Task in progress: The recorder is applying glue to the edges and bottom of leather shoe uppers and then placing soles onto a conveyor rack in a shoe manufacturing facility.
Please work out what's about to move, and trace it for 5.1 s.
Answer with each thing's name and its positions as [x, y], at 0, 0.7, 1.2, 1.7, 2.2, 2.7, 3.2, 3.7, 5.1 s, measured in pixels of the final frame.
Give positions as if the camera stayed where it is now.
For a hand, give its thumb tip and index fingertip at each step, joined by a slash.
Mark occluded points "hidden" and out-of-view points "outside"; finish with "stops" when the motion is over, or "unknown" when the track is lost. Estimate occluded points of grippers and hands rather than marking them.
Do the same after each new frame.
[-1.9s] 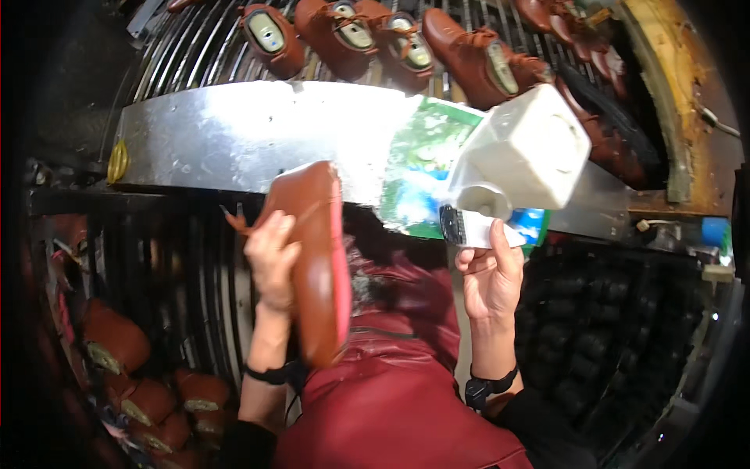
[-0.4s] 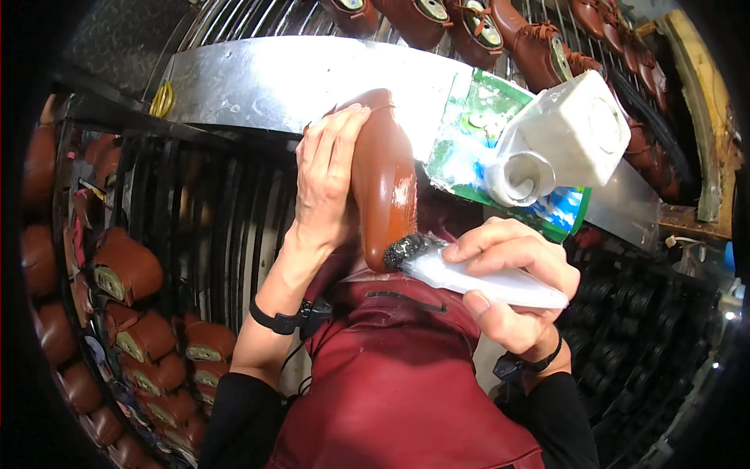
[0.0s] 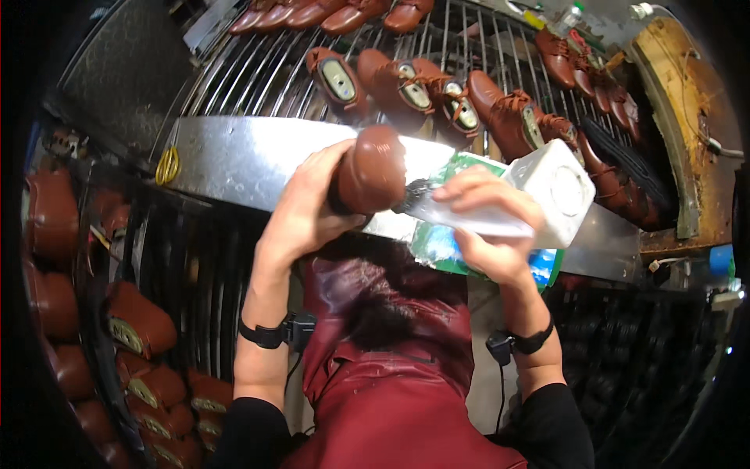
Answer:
white-handled glue brush: [463, 212] [506, 255] [439, 334] [440, 355] [467, 227] [459, 247] [499, 236] [504, 269] [417, 215]
brown leather shoe upper: [369, 174] [378, 286] [370, 279] [362, 259] [366, 255] [291, 106] [322, 80] stops
brown leather shoe upper: hidden hidden hidden hidden hidden hidden hidden [225, 382] [352, 273]
left hand: [358, 217]/[357, 146] [350, 301]/[350, 266] [335, 275]/[354, 250] [331, 242]/[352, 230] [326, 237]/[362, 232] [284, 87]/[274, 79] [309, 126]/[282, 122] [202, 390]/[204, 382] [342, 266]/[340, 261]
right hand: [456, 230]/[454, 209] [521, 246]/[509, 252] [437, 335]/[439, 331] [427, 361]/[438, 347] [470, 232]/[463, 223] [486, 241]/[472, 249] [525, 236]/[507, 230] [517, 261]/[509, 261] [421, 207]/[415, 210]

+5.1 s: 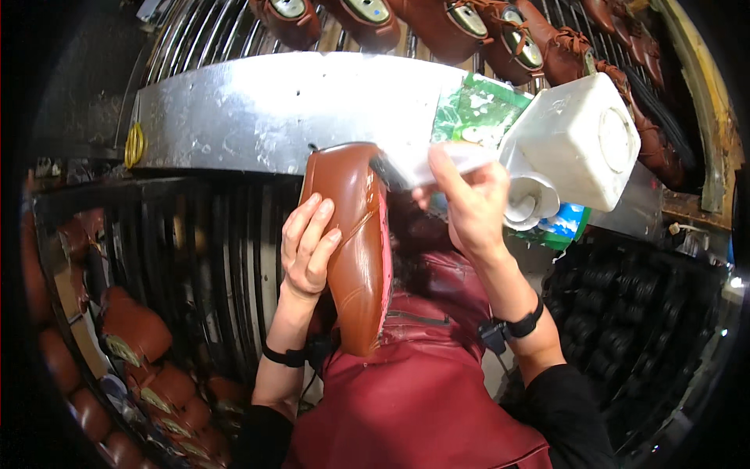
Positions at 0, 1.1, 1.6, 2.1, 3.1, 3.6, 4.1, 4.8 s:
white-handled glue brush: [428, 164] [493, 348] [545, 219] [530, 215] [460, 349] [482, 170] [498, 224] [516, 221]
brown leather shoe upper: [349, 240] [367, 212] [318, 120] [375, 253] [356, 220] [359, 216] [252, 23] [271, 16]
left hand: [336, 231]/[332, 228] [340, 193]/[336, 146] [325, 198]/[295, 117] [339, 291]/[342, 236] [313, 210]/[339, 189] [318, 213]/[345, 194] [236, 8]/[220, 10] [241, 360]/[230, 366]
right hand: [433, 154]/[425, 156] [485, 378]/[491, 341] [553, 218]/[547, 211] [566, 204]/[543, 205] [448, 351]/[458, 334] [506, 174]/[491, 173] [521, 213]/[501, 219] [549, 211]/[526, 208]

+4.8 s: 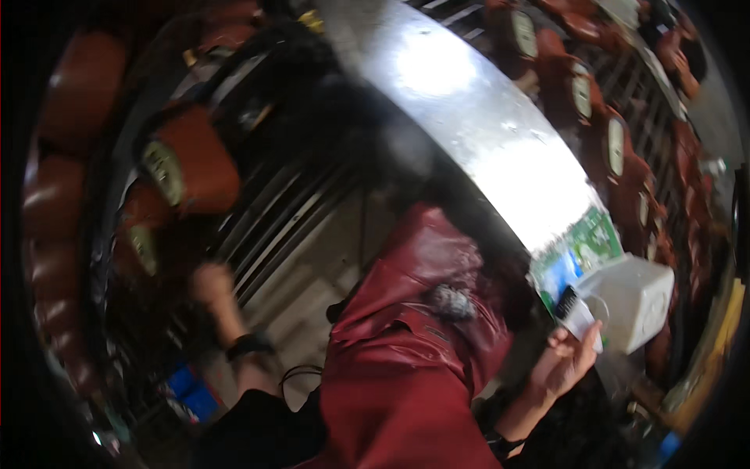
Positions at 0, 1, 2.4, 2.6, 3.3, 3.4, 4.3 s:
white-handled glue brush: [579, 319] [565, 317] [538, 367] [562, 363] [593, 335] [591, 333] [525, 372]
brown leather shoe upper: hidden [457, 241] [485, 248] [503, 246] [498, 195] [492, 205] [490, 276]
left hand: [235, 273]/[218, 270] [459, 234]/[466, 229] [491, 236]/[523, 213] [503, 221]/[544, 193] [479, 221]/[494, 165] [467, 233]/[483, 179] [489, 257]/[504, 239]
right hand: [602, 324]/[588, 315] [584, 321]/[572, 312] [534, 371]/[543, 358] [548, 377]/[567, 358] [599, 330]/[597, 325] [599, 334]/[596, 329] [527, 375]/[525, 370]

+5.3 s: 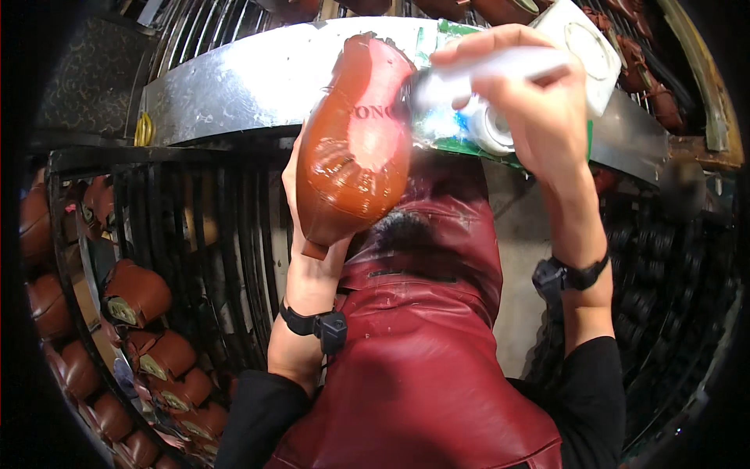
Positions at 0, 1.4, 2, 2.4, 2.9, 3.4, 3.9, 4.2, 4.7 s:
white-handled glue brush: [480, 77] [498, 130] [532, 145] [507, 154] [398, 74] [417, 277] [448, 252] [478, 158] [543, 142]
brown leather shoe upper: [355, 143] [244, 8] stops
brown leather shoe upper: hidden hidden [262, 239] [341, 157] [334, 160] [331, 166] [337, 164] [320, 94] [338, 34]
left hand: [316, 138]/[335, 120] [254, 394]/[252, 400] [257, 279]/[266, 246] [325, 187]/[316, 185] [335, 186]/[329, 182] [339, 169]/[331, 159] [339, 154]/[330, 123] [324, 123]/[322, 64] [309, 145]/[289, 82]
right hand: [477, 75]/[461, 59] [529, 126]/[512, 112] [536, 137]/[538, 132] [528, 139]/[510, 142] [394, 71]/[393, 75] [410, 281]/[409, 267] [439, 264]/[440, 237] [476, 197]/[467, 139] [549, 137]/[540, 137]

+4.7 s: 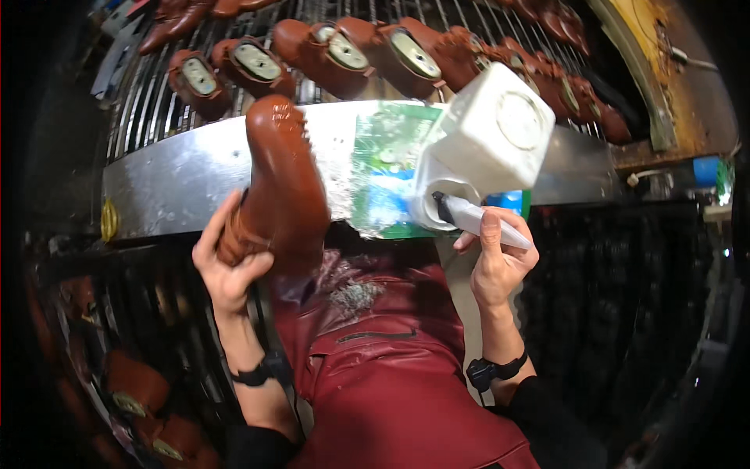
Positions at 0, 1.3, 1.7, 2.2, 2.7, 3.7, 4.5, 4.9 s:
white-handled glue brush: [478, 220] [394, 332] [406, 348] [358, 230] [423, 220] [410, 255] [449, 224] [347, 235]
brown leather shoe upper: [279, 190] [307, 272] [304, 276] [290, 263] [161, 99] [195, 101] stops
left hand: [270, 254]/[242, 191] [275, 254]/[291, 241] [266, 251]/[293, 241] [252, 252]/[270, 231] [156, 84]/[144, 89] [263, 333]/[249, 317] [272, 270]/[260, 261] [290, 279]/[283, 275]
right hand: [483, 216]/[475, 214] [389, 338]/[391, 326] [403, 361]/[389, 346] [374, 219]/[372, 224] [447, 203]/[443, 217] [422, 240]/[416, 240] [467, 212]/[452, 216] [349, 222]/[346, 222]

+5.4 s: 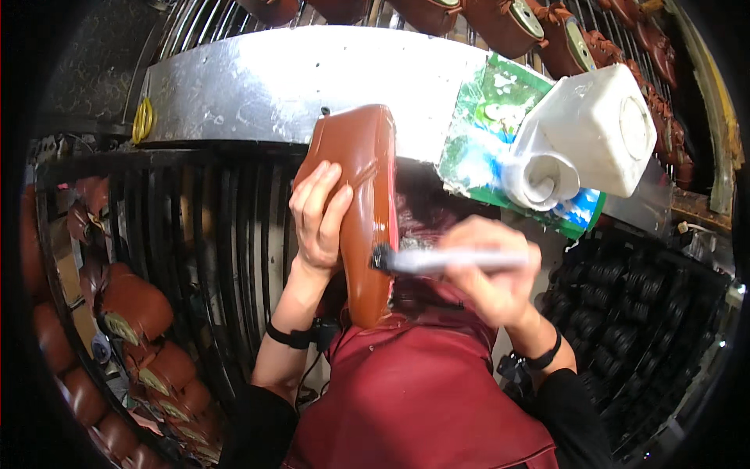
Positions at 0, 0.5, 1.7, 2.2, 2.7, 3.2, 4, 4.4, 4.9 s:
white-handled glue brush: [448, 259] [468, 266] [570, 200] [534, 203] [470, 363] [520, 328] [492, 274] [550, 213] hidden
brown leather shoe upper: [355, 209] [371, 213] [362, 155] [406, 234] [391, 220] [384, 195] [391, 208] [330, 127] [210, 14]
left hand: [351, 206]/[347, 188] [370, 196]/[358, 156] [317, 207]/[310, 148] [359, 257]/[371, 211] [346, 204]/[367, 173] [329, 163]/[367, 149] [327, 196]/[364, 161] [238, 143]/[273, 100] outside
right hand: [444, 261]/[441, 256] [479, 267]/[469, 253] [576, 196]/[571, 192] [560, 192]/[545, 200] [471, 355]/[468, 344] [507, 348]/[523, 313] [531, 241]/[520, 244] [551, 232]/[559, 207] [600, 302]/[606, 304]

